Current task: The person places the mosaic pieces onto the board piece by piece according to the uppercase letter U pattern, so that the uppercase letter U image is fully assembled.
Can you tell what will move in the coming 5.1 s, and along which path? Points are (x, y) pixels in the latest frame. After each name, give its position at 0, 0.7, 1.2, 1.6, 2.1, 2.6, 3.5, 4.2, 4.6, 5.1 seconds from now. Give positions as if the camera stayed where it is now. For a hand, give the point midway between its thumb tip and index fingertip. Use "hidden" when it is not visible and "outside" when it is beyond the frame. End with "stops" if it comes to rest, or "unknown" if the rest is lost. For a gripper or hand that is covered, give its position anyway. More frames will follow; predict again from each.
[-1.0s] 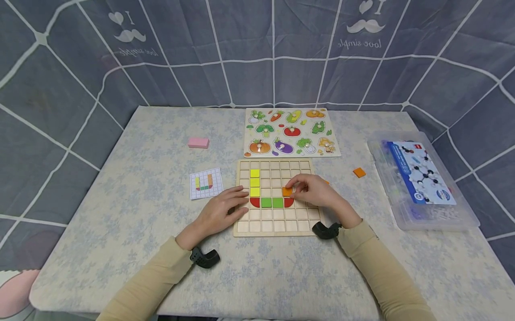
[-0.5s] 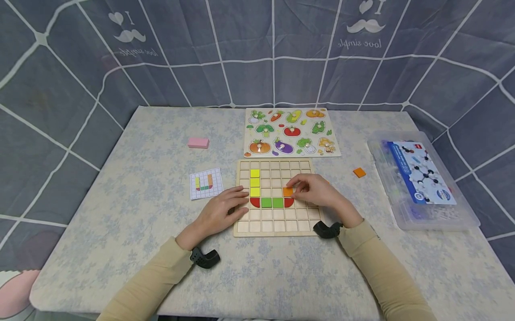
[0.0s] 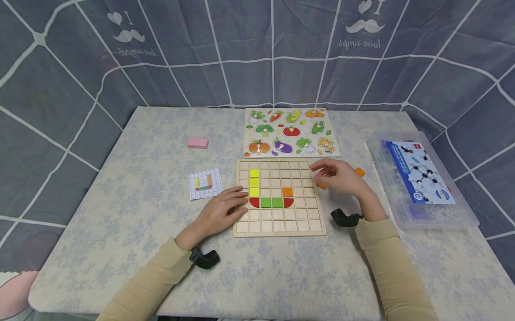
orange square mosaic tile: (323, 185) (322, 184) (323, 183) (322, 184) (322, 182) (323, 182) (306, 174) (287, 180) stops
right hand: (310, 174) (320, 178) (321, 181) (319, 182) (319, 182) (319, 182) (302, 175) (282, 180) stops

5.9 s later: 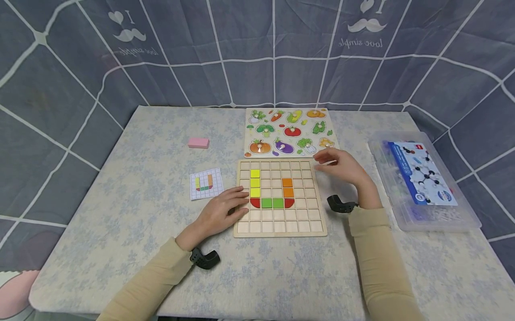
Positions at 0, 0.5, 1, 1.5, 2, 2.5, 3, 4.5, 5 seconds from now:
orange square mosaic tile: (360, 173) (360, 173) (360, 173) (360, 173) (360, 173) (353, 170) (349, 171) (326, 164) (305, 166)
right hand: (312, 162) (331, 158) (339, 159) (343, 161) (343, 165) (340, 169) (342, 169) (320, 161) (298, 165)

